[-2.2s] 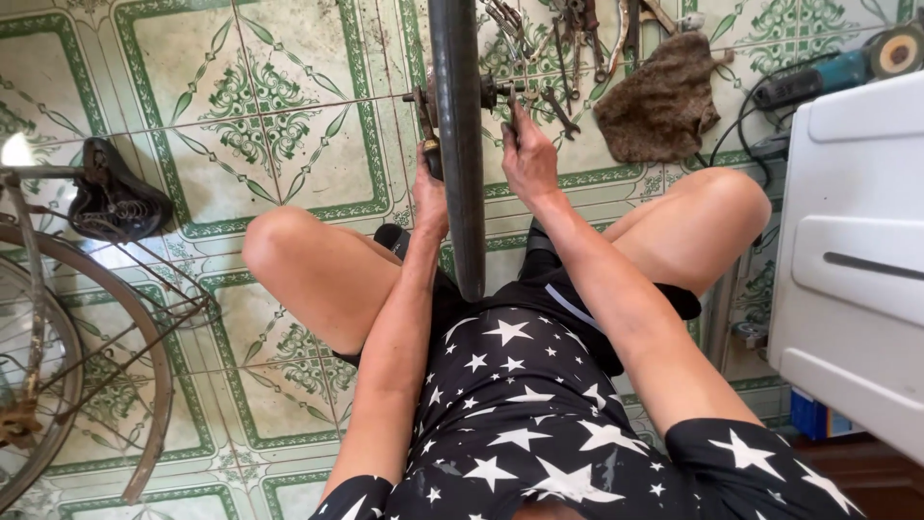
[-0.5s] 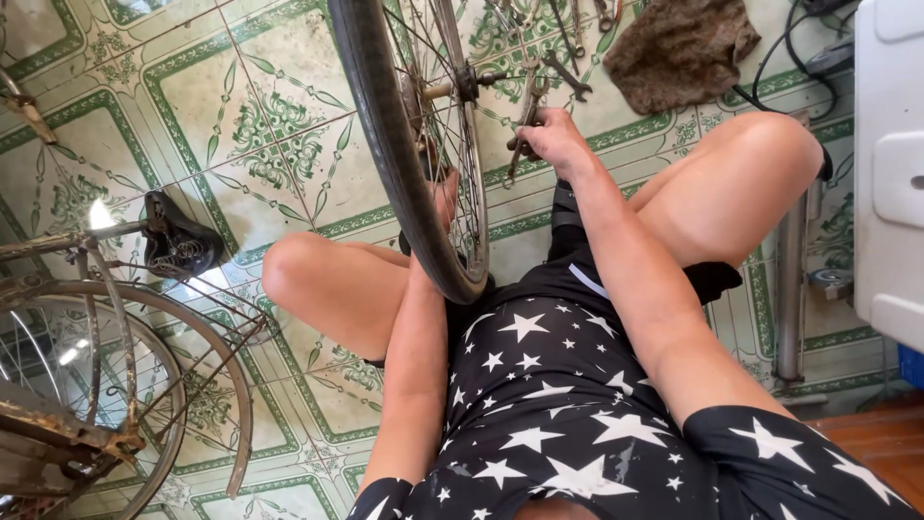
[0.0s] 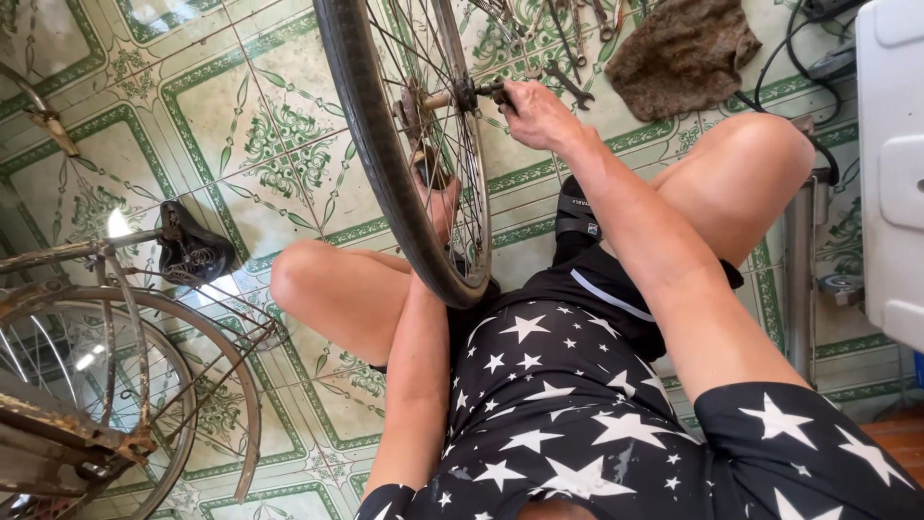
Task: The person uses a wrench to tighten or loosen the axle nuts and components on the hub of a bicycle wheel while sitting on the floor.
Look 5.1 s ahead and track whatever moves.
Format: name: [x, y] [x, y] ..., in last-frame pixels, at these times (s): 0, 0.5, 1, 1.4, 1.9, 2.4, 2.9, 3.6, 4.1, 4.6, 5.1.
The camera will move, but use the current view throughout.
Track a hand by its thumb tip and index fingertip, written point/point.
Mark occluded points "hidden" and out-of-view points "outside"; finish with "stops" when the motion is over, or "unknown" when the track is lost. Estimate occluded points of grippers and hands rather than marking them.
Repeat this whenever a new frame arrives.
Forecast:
wrench with black and yellow handle: [422, 153] [425, 153] [423, 145] hidden hidden hidden hidden [433, 152] [428, 154] [439, 148] [425, 140]
bunch of metal wrenches: [508, 98] [499, 78] [527, 74] [531, 104] [512, 122] [504, 92] [499, 70] [497, 53] [505, 48] [535, 116] [515, 102]
left hand: [452, 175]/[423, 173] [456, 175]/[427, 152] [452, 176]/[433, 163] [458, 168]/[449, 168] [422, 151]/[442, 156] [450, 161]/[452, 168] [459, 176]/[451, 173] [467, 173]/[427, 150] [459, 173]/[427, 154] [460, 173]/[444, 165] [461, 157]/[428, 141]
right hand: [505, 105]/[506, 98] [516, 83]/[495, 65] [522, 19]/[510, 12] [533, 116]/[541, 111] [499, 124]/[515, 125] [498, 98]/[500, 77] [502, 75]/[489, 50] [510, 69]/[486, 29] [504, 65]/[493, 31] [527, 118]/[525, 110] [507, 101]/[516, 101]

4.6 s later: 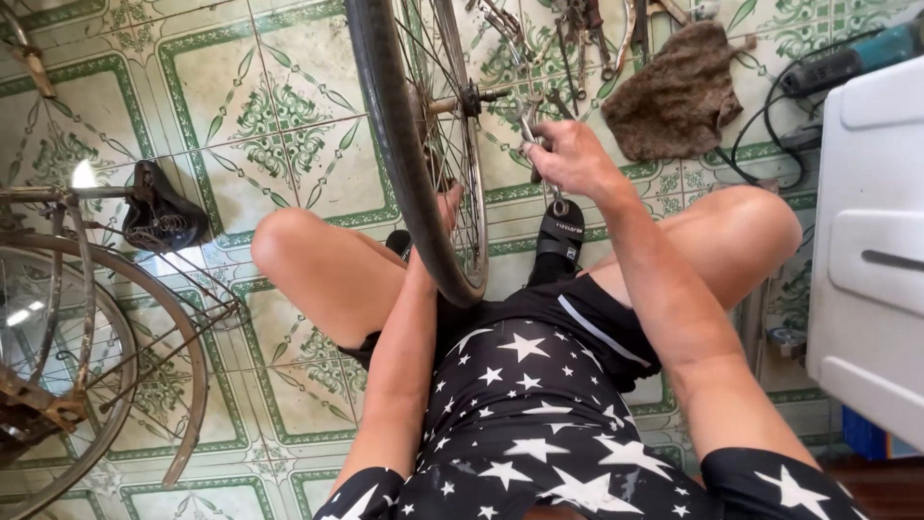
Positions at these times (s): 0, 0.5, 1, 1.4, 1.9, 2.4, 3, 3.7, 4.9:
bicycle wheel: [436, 105] [447, 105] [470, 108] [458, 106] [441, 107] [444, 118] [444, 110] [482, 92] [483, 90]
wrench with black and yellow handle: [437, 162] [424, 151] [438, 152] [430, 152] hidden hidden hidden [443, 141] [430, 137]
bunch of metal wrenches: [537, 147] [522, 131] [516, 127] [505, 130] [514, 99] [516, 95] [534, 119] [542, 128] [518, 60]
left hand: [453, 189]/[439, 179] [457, 174]/[427, 153] [469, 184]/[428, 153] [471, 181]/[427, 155] [449, 191]/[436, 172] [437, 194]/[440, 188] [453, 189]/[449, 184] [474, 175]/[436, 147] [449, 168]/[424, 144]
right hand: [530, 148]/[528, 140] [514, 128]/[522, 130] [501, 129]/[520, 139] [498, 133]/[505, 116] [507, 94]/[503, 74] [507, 84]/[495, 71] [537, 121]/[542, 117] [537, 115]/[537, 126] [485, 119]/[488, 111]

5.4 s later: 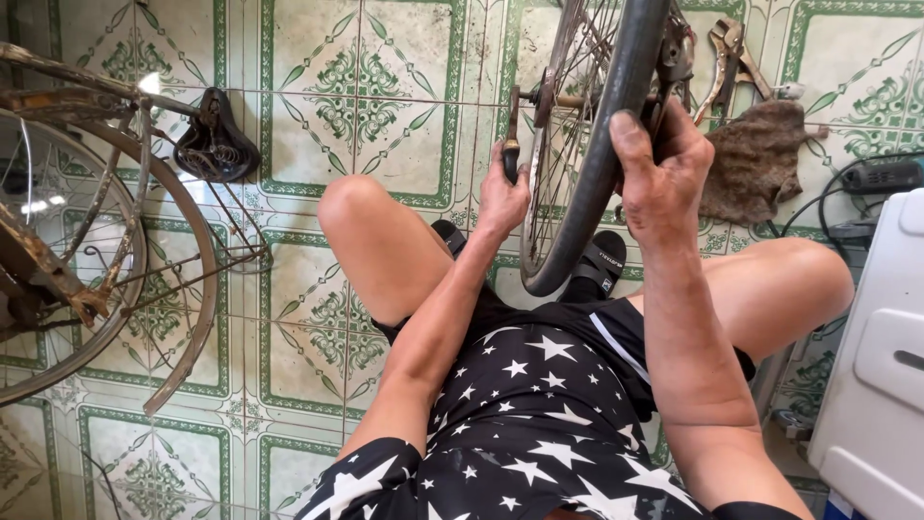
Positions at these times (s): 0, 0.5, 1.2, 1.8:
bicycle wheel: [595, 104] [589, 109] [565, 118] [561, 112]
bunch of metal wrenches: [674, 69] [673, 78] [630, 167] [610, 160]
left hand: [525, 168]/[497, 141] [530, 169]/[505, 144] [539, 180]/[503, 146] [544, 187]/[499, 147]
right hand: [621, 128]/[616, 128] [617, 141]/[610, 135] [634, 174]/[624, 169] [606, 162]/[599, 154]

